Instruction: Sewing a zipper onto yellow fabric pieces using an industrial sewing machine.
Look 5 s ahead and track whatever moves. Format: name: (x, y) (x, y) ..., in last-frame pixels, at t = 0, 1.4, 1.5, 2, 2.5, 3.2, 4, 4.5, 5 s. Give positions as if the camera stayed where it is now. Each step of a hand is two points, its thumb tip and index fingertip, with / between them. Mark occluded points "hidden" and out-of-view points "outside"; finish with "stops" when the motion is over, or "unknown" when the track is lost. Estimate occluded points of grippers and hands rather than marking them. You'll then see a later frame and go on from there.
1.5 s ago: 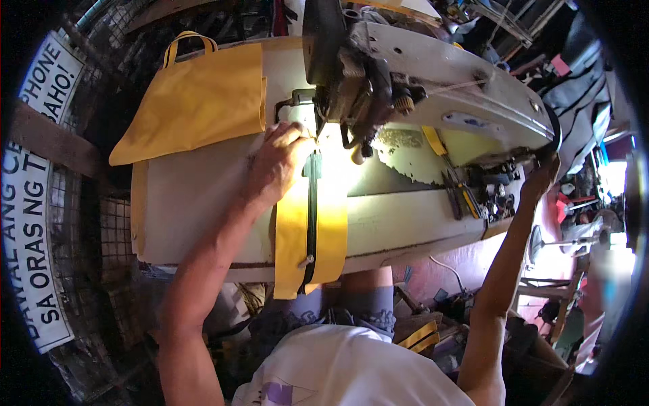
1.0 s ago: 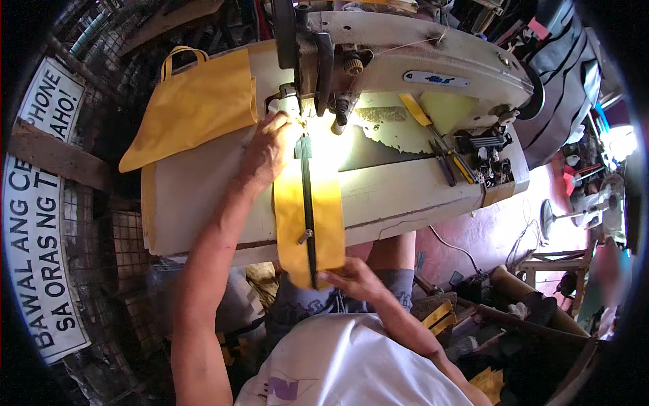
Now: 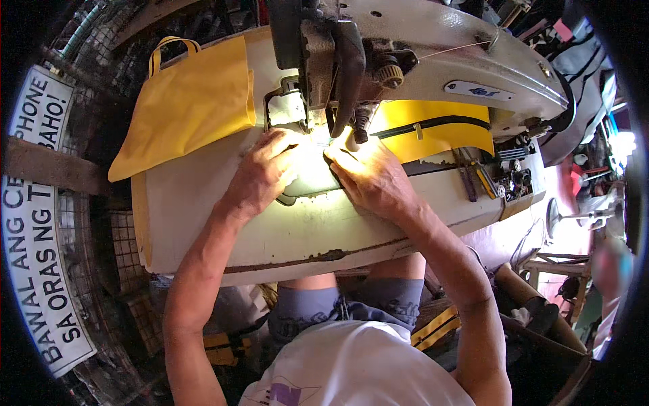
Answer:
yellow fabric panel with black zipper: (406, 130) (404, 128) (405, 127) (405, 127) (405, 127) (397, 139) (405, 127) (403, 126) (334, 122)
left hand: (300, 168)/(309, 154) (297, 162)/(310, 146) (297, 163)/(311, 145) (299, 160)/(312, 144) (303, 150)/(307, 137) (303, 146)/(307, 121) (304, 138)/(299, 127) (302, 136)/(294, 120) (300, 144)/(301, 130)
right hand: (340, 169)/(330, 152) (340, 170)/(323, 147) (336, 170)/(325, 149) (573, 103)/(573, 82) (547, 63)/(542, 49) (566, 137)/(575, 123) (571, 118)/(571, 111) (475, 136)/(485, 128) (353, 106)/(353, 84)

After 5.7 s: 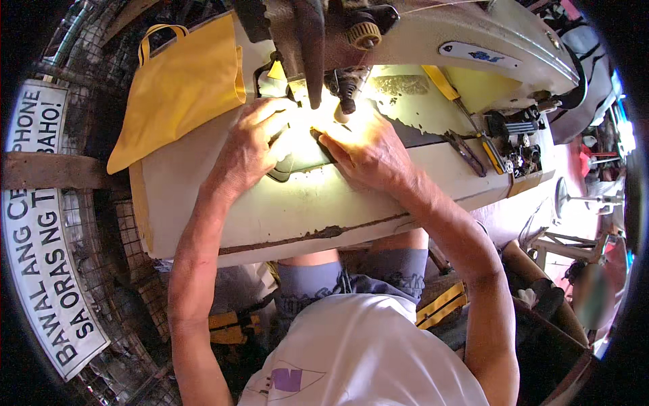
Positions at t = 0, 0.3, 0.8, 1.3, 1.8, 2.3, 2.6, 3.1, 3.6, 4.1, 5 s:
yellow fabric panel with black zipper: (296, 93) (293, 88) (286, 82) (282, 73) (281, 68) (278, 69) (279, 69) (279, 68) (278, 64) (280, 63) (283, 57)
black sewing machine handwheel: (576, 81) (576, 81) (576, 81) (576, 81) (576, 81) (576, 81) (576, 81) (576, 81) (576, 81) (564, 58) (577, 85)
left hand: (293, 134)/(294, 118) (291, 140)/(300, 124) (288, 140)/(301, 122) (294, 136)/(308, 119) (294, 135)/(304, 116) (295, 140)/(310, 122) (292, 132)/(301, 114) (295, 138)/(305, 119) (296, 134)/(305, 116) (298, 129)/(304, 114) (299, 130)/(301, 109)
right hand: (327, 143)/(317, 127) (324, 153)/(317, 134) (325, 154)/(316, 134) (326, 173)/(316, 159) (343, 131)/(345, 122) (324, 172)/(312, 157) (379, 101)/(382, 86) (329, 155)/(317, 127) (547, 104)/(550, 85) (549, 27)/(546, 29) (587, 118)/(582, 106)

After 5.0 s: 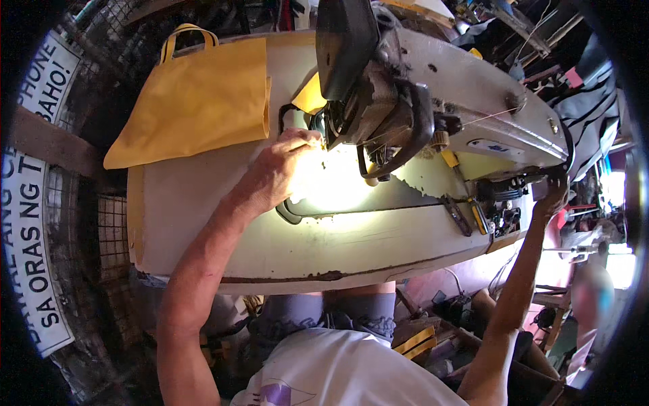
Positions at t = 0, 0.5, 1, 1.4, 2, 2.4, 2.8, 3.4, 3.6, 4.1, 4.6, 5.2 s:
yellow fabric panel with black zipper: (312, 99) (311, 102) (310, 104) (300, 120) (301, 116) (301, 113) (300, 114) (300, 114) (300, 112) (302, 112) (301, 112) (287, 168)
left hand: (312, 174)/(319, 154) (311, 177)/(320, 156) (312, 173)/(317, 157) (299, 178)/(309, 160) (305, 177)/(314, 164) (306, 176)/(315, 164) (307, 174)/(318, 163) (306, 177)/(317, 168) (308, 177)/(318, 168) (305, 174)/(314, 162) (312, 163)/(317, 148) (310, 257)/(305, 239)
right hand: (569, 182)/(565, 170) (568, 140)/(565, 118) (569, 171)/(559, 162) (567, 170)/(563, 160) (484, 208)/(503, 193) (480, 208)/(502, 192) (483, 210)/(501, 195) (482, 210)/(489, 197) (482, 211)/(490, 198) (563, 163)/(576, 151) (551, 166)/(559, 156) (557, 163)/(559, 159)

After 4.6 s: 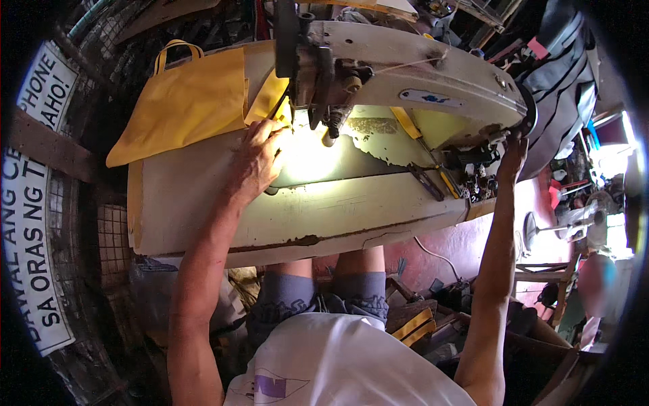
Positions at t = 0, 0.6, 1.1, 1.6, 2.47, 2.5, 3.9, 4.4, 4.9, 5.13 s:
yellow fabric panel with black zipper: (274, 104) (265, 150) (274, 139) (279, 140) (282, 142) (283, 142) (278, 133) (269, 133) (270, 127) (271, 126)
purple-handled thread snips: (426, 182) (426, 182) (428, 176) (350, 173) (354, 176) (352, 177) (341, 196) (351, 197) (339, 177) (338, 172)
left hand: (287, 146)/(290, 133) (290, 228)/(285, 211) (324, 188)/(304, 175) (330, 190)/(316, 152) (325, 176)/(321, 169) (325, 177)/(321, 169) (313, 177)/(310, 174) (300, 191)/(298, 165) (314, 179)/(316, 164) (315, 175)/(315, 162)
right hand: (522, 132)/(530, 123) (525, 126)/(528, 123) (425, 185)/(425, 166) (334, 176)/(346, 161) (348, 186)/(362, 164) (346, 190)/(358, 166) (331, 204)/(336, 183) (336, 198)/(340, 188) (325, 179)/(331, 168) (326, 177)/(333, 166)

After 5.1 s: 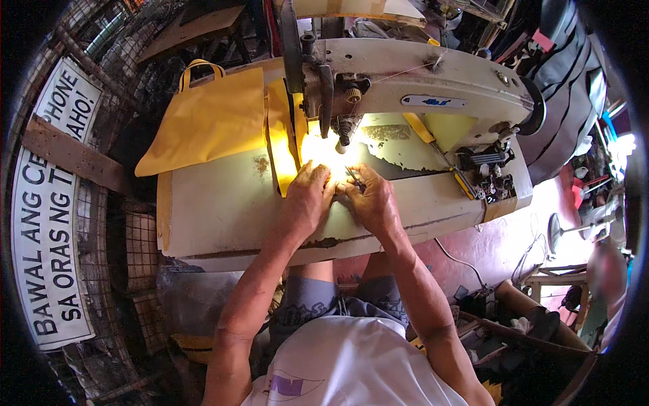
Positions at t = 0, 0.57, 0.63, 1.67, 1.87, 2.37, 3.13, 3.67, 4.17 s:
yellow fabric panel with black zipper: (290, 137) (292, 141) (292, 141) (289, 141) (289, 142) (289, 141) (282, 199) (254, 227) (198, 350)
purple-handled thread snips: (354, 179) (353, 180) (353, 181) (353, 183) (354, 182) (421, 172) (421, 169) (448, 148) (450, 143)
left hand: (334, 182)/(333, 170) (336, 188)/(338, 178) (335, 188)/(335, 179) (337, 190)/(336, 184) (337, 191)/(337, 184) (327, 189)/(322, 173) (243, 207)/(236, 201) (267, 231)/(255, 222) (181, 351)/(176, 355)
right hand: (343, 184)/(349, 173) (345, 184)/(355, 164) (345, 185)/(354, 165) (352, 195)/(359, 173) (354, 196)/(359, 173) (415, 173)/(425, 161) (414, 174)/(421, 162) (425, 161)/(430, 150) (428, 157)/(433, 148)

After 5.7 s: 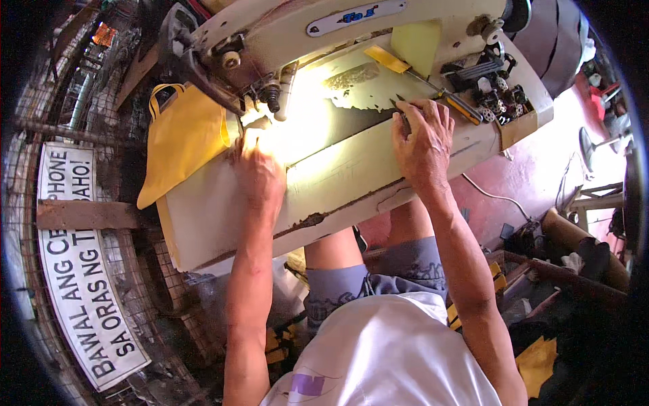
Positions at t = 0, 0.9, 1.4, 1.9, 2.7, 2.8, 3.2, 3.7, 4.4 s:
yellow fabric panel with black zipper: (472, 299) (472, 299) (472, 299) (468, 300) (419, 257) (390, 243) (217, 211) (212, 201) (202, 209)
purple-handled thread snips: (404, 118) (403, 118) (416, 114) (416, 122) (416, 122) (416, 122) (416, 122) (416, 122) hidden
small yellow fabric strip: (386, 59) (386, 59) (386, 59) (386, 59) (386, 59) (386, 59) (386, 59) (386, 59) (360, 75)
left hand: (272, 151)/(267, 138) (270, 149)/(266, 139) (219, 108)/(216, 103) (173, 121)/(168, 109) (418, 275)/(434, 243) (356, 258)/(364, 231) (167, 212)/(170, 213) (239, 199)/(220, 176) (223, 202)/(206, 185)
right hand: (400, 118)/(405, 104) (398, 119)/(402, 108) (400, 128)/(402, 110) (483, 290)/(488, 283) (438, 282)/(443, 266) (411, 276)/(424, 249) (297, 264)/(272, 241) (336, 174)/(327, 152) (381, 110)/(373, 93)

